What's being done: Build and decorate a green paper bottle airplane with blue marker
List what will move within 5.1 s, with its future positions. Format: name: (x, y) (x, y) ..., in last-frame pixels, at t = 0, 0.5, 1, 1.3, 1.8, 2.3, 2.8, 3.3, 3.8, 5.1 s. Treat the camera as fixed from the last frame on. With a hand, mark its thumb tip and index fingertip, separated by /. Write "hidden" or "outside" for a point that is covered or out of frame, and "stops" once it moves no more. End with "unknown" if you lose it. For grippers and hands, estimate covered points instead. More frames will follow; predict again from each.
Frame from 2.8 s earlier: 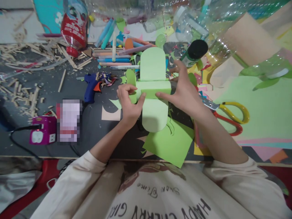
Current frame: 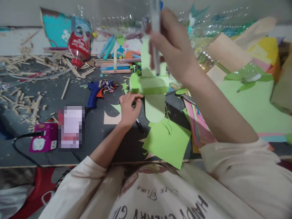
white marker with blue end: hidden (189, 135) (186, 128) (201, 115) (168, 99) (185, 95) (169, 115) (182, 107) (186, 99) (162, 109)
bright green paper sheet: (168, 142) (166, 142) (168, 141) (179, 125) stops
left hand: (138, 99)/(142, 99) (135, 98)/(138, 101) (140, 101)/(144, 104) (145, 104)/(149, 106) (143, 103)/(140, 110) (144, 104)/(145, 104) (146, 106)/(148, 100) (147, 110)/(149, 105) (149, 113)/(149, 103) (149, 115)/(148, 101)

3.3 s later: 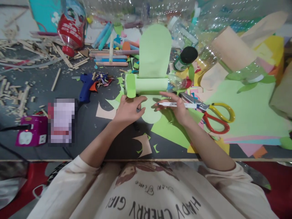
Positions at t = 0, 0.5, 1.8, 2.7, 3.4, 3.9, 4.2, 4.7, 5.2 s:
white marker with blue end: (180, 105) (185, 97) (159, 107) (159, 107) (170, 103) (176, 100) (182, 99) (179, 109) (179, 109)
right hand: (177, 98)/(160, 98) (173, 90)/(176, 96) (148, 105)/(150, 109) (150, 106)/(152, 109) (161, 103)/(163, 106) (168, 100)/(170, 104) (171, 96)/(174, 102) (167, 106)/(170, 106) (167, 105)/(170, 108)

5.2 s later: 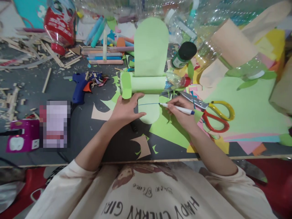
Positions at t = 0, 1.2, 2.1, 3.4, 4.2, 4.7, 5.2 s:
white marker with blue end: (177, 108) (175, 112) (159, 128) (166, 103) (165, 104) (162, 114) (160, 120)
left hand: (144, 112)/(142, 97) (137, 109)/(143, 97) stops
right hand: (166, 104)/(168, 107) (164, 109)/(165, 111) (149, 125)/(149, 128) (160, 103)/(157, 100) (159, 105)/(155, 103) (155, 115)/(152, 114) (154, 123)/(150, 123)

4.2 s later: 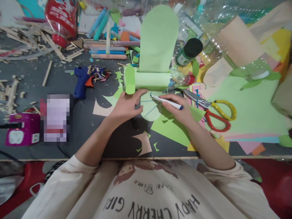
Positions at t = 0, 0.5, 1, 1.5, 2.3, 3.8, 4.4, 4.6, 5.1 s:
white marker with blue end: (167, 102) (165, 112) (162, 118) (169, 101) (171, 106) (180, 106) (158, 110) (157, 109) (163, 111)
right hand: (161, 103)/(158, 101) (157, 112)/(154, 112) (156, 120)/(152, 120) (163, 101)/(159, 98) (164, 104)/(162, 107) (179, 96)/(170, 105) (151, 111)/(147, 108) (151, 111)/(146, 107) (155, 110)/(151, 111)

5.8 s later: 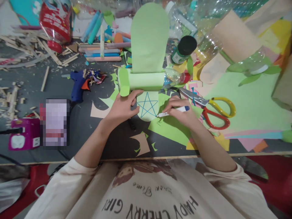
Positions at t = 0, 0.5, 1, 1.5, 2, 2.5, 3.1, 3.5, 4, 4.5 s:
white marker with blue end: (173, 112) (173, 100) (166, 99) (167, 99) (167, 97) (166, 97) (166, 100) stops
right hand: (164, 110)/(162, 116) (167, 98)/(162, 98) (160, 95)/(156, 99) (159, 98)/(156, 98) (157, 96)/(156, 96) (155, 97)/(154, 97) (155, 99)/(154, 100) stops

